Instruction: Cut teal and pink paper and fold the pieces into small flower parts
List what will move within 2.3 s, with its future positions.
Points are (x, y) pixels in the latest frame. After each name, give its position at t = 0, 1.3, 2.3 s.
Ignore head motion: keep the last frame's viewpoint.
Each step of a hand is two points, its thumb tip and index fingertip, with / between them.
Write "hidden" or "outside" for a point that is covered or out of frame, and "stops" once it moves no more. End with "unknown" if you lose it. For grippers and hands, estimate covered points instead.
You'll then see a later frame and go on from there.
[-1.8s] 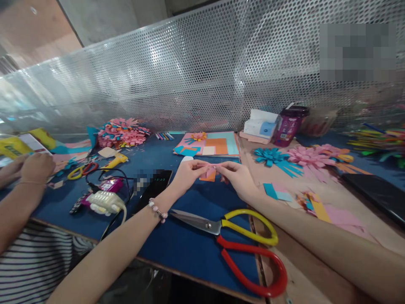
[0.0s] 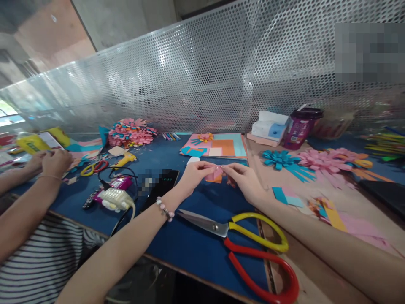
right hand: (226, 167)/(223, 172) (218, 175)/(221, 184) (223, 171)/(223, 175)

